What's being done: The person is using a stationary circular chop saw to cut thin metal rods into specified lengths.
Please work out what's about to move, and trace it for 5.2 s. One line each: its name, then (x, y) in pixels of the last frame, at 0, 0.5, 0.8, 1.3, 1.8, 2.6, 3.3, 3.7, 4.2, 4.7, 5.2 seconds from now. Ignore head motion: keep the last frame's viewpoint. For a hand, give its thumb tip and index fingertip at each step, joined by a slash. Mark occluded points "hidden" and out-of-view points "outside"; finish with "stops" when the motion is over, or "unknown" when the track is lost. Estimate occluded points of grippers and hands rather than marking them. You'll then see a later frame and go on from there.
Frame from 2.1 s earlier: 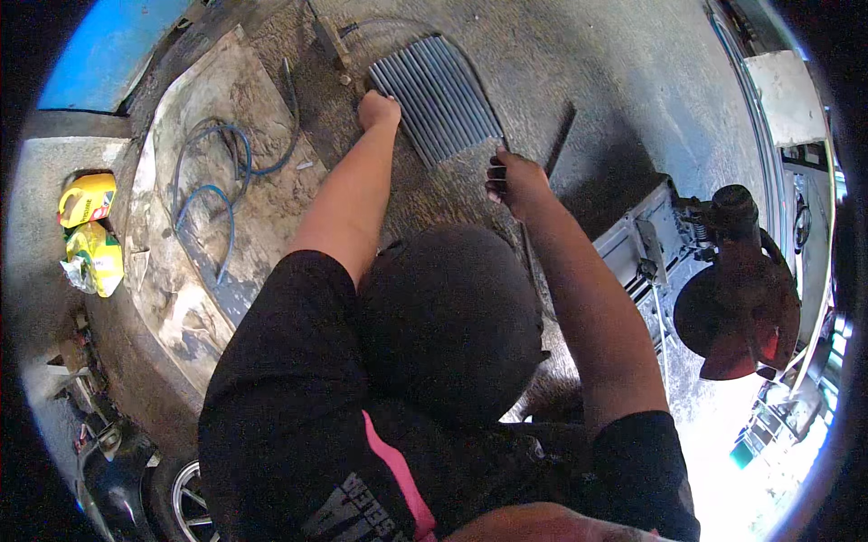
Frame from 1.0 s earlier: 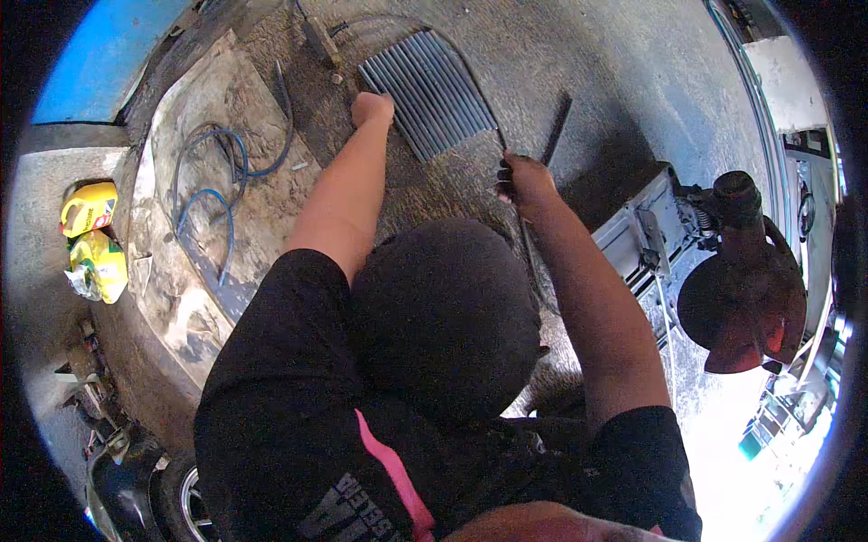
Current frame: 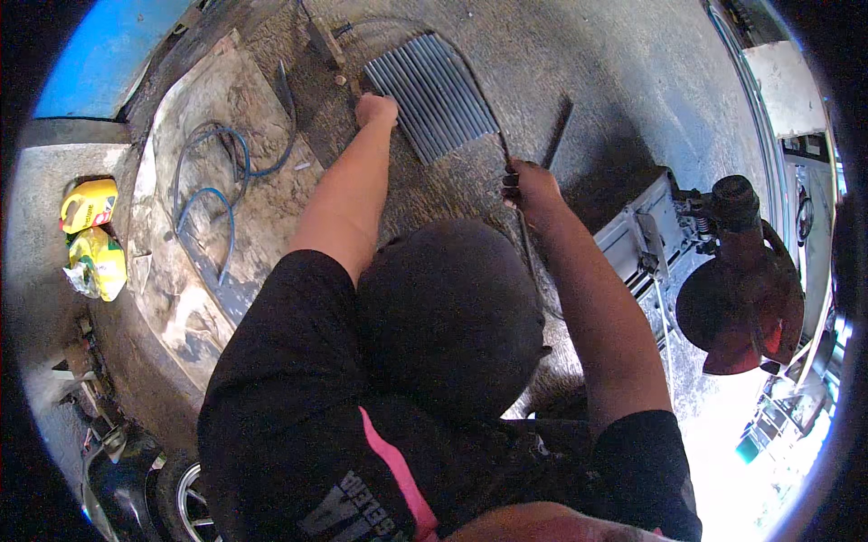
short dark metal rod: (559, 134) (559, 134) (559, 134) (556, 138) (585, 145) (698, 140) (601, 235) (591, 235) (585, 228) stops
metal vise crank handle: hidden hidden hidden hidden hidden (580, 328) (585, 333) (592, 345) (589, 339) stops
left hand: (383, 95)/(378, 103) (384, 98)/(376, 106) (468, 100)/(459, 100) (511, 149)/(506, 155) (541, 152)/(538, 146) (722, 125)/(711, 125) (603, 209)/(600, 211) (588, 209)/(585, 212) (584, 205)/(581, 208) (583, 208)/(582, 212) (584, 211)/(581, 215)
right hand: (514, 158)/(508, 168) (508, 173)/(511, 181) (532, 163)/(535, 175) (529, 175)/(539, 181) (571, 171)/(571, 181) (572, 315)/(584, 310) (576, 324)/(575, 324) (580, 326)/(586, 329) (617, 325)/(611, 319) (617, 327)/(594, 325) (602, 320)/(582, 320)

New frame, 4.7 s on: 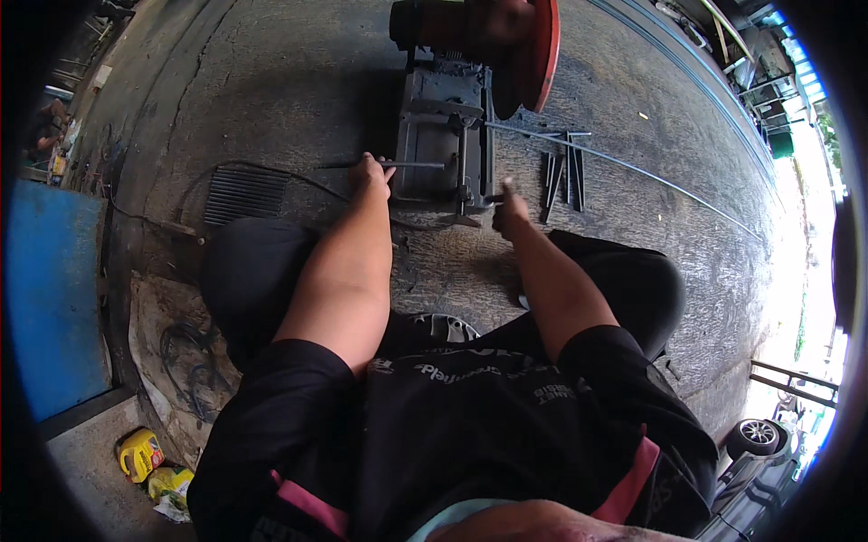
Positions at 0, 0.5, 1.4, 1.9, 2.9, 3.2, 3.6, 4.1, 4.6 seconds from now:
short dark metal rod: (381, 164) (383, 165) (384, 167) (385, 166) (423, 119) (428, 123) stops
long thin metal rod: (610, 157) (610, 157) (610, 157) (610, 157) (610, 157) (596, 173) (598, 178) (590, 182) (581, 172)
metal vise crank handle: (475, 213) (475, 211) (484, 209) (459, 219) (462, 227) stops
left hand: (367, 153)/(374, 155) (369, 154)/(375, 157) (369, 156)/(377, 158) (370, 154)/(378, 156) (409, 107)/(410, 111) (415, 113)/(415, 120) (416, 114)/(413, 120) (416, 117)/(417, 121) (401, 120)/(405, 125)
right hand: (501, 182)/(489, 202) (485, 192)/(479, 209) (502, 194)/(491, 209) (456, 223)/(466, 216) (522, 165)/(518, 165) (538, 124)/(530, 120) (544, 130)/(536, 127) (525, 150)/(528, 154) (512, 129)/(506, 122)

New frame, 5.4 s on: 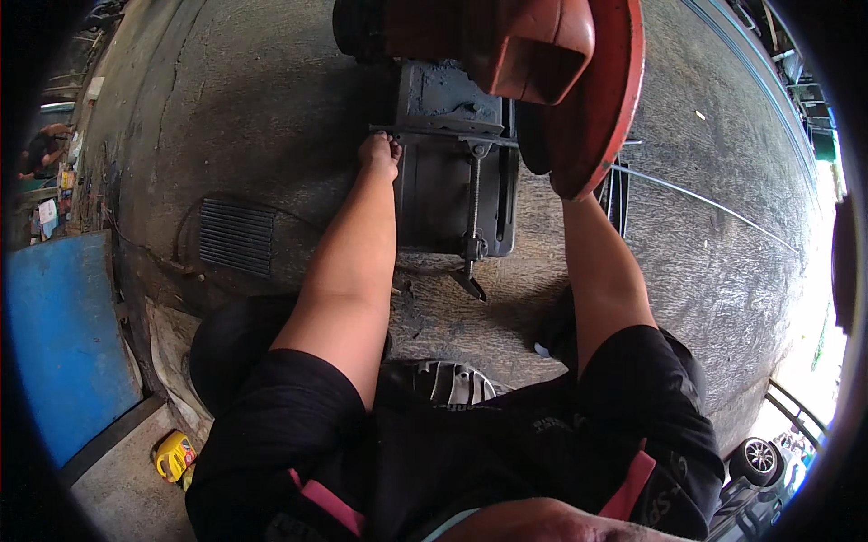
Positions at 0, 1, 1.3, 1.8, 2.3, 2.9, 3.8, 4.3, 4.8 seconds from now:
left hand: (382, 131)/(384, 131) (379, 131)/(386, 132) (380, 131)/(387, 134) (379, 132)/(382, 134) (384, 143)/(389, 143) (414, 140)/(416, 143) (384, 134)/(388, 133) (382, 133)/(385, 133) (381, 131)/(380, 136)
right hand: (552, 167)/(556, 165) (541, 156)/(542, 152) (549, 157)/(551, 153) (549, 160)/(550, 157) (556, 156)/(557, 153) (547, 157)/(548, 153) (538, 157)/(538, 152) stops

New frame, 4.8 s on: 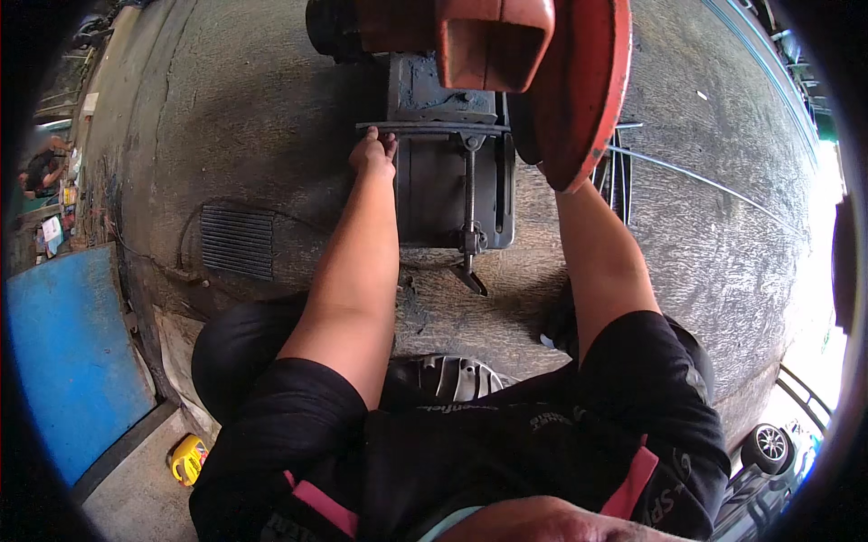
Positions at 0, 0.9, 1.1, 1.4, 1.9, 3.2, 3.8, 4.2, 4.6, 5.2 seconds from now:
long thin metal rod: (621, 150) (621, 150) (622, 151) (656, 170) stops
red chop saw head: (509, 54) (509, 54) (509, 54) (509, 54) (510, 33) (481, 121) stops
right hand: (535, 149)/(533, 144) (531, 146)/(530, 140) (530, 148)/(530, 143) (556, 133)/(551, 140) outside (556, 132)/(553, 97) (552, 146)/(544, 118) stops

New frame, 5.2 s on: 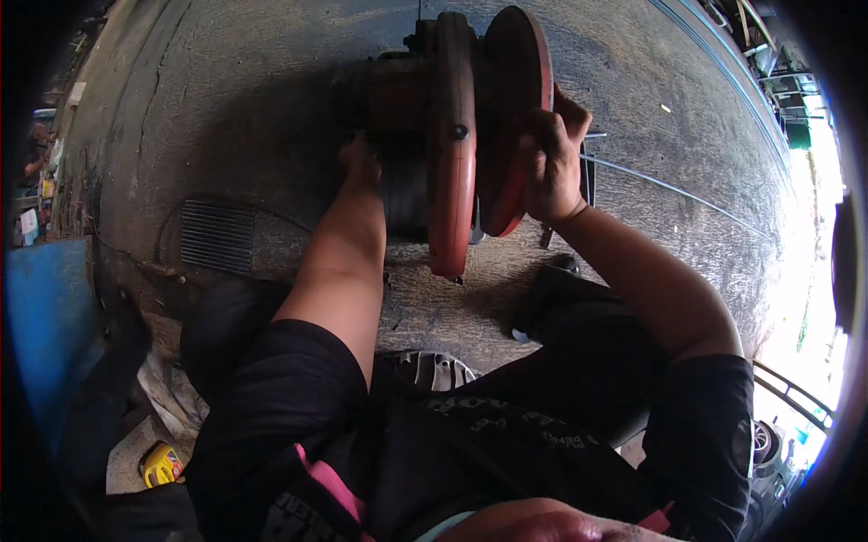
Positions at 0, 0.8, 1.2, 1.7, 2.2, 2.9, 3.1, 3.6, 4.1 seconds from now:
short dark metal rod: hidden hidden hidden (302, 163) (275, 192) (271, 213) (257, 205) (270, 182) (276, 183)
red chop saw head: (462, 122) (462, 116) (462, 113) (460, 115) (462, 109) stops
left hand: (361, 127)/(366, 134) (366, 127)/(372, 135) (366, 142)/(361, 145) (319, 161)/(303, 159) (269, 170)/(276, 164) (280, 162)/(292, 165) (310, 165)/(317, 170) (322, 183)/(311, 181) (319, 189)/(306, 195)
right hand: (525, 139)/(523, 115) (525, 134)/(524, 111) (523, 134)/(524, 109) (531, 137)/(525, 104) (538, 101)/(555, 72) (348, 212)/(351, 193) (329, 213)/(336, 199) (335, 227)/(342, 210) (322, 212)/(339, 202)

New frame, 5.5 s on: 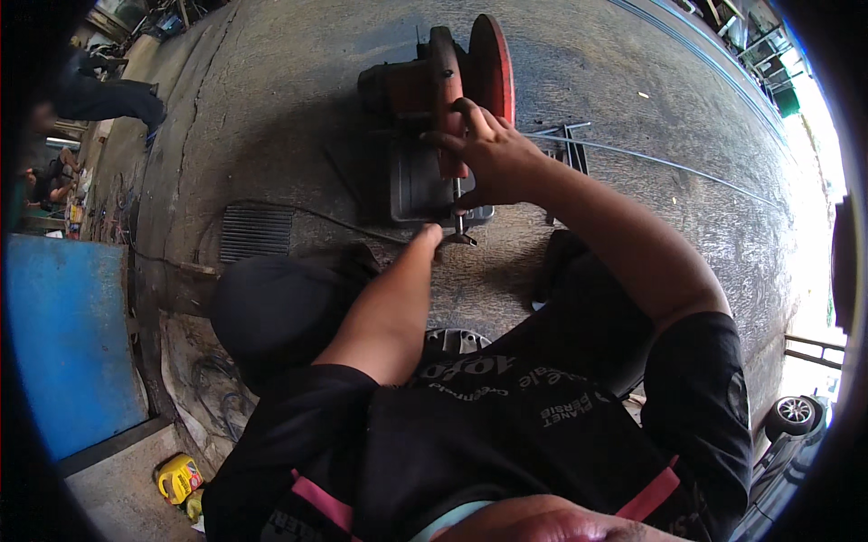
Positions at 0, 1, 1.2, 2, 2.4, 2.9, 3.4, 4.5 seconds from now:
red chop saw head: (448, 89) (447, 41) stops
left hand: (441, 227)/(451, 236) (414, 218)/(430, 230) (420, 224)/(432, 241) (494, 270)/(489, 266) (446, 225)/(459, 232) (451, 220)/(459, 235) (460, 230)/(451, 225) (431, 222)/(449, 221)
right hand: (463, 193)/(433, 133) (436, 25)/outside (438, 26)/(431, 4) (434, 27)/(425, 1) (439, 26)/(429, 3) stops

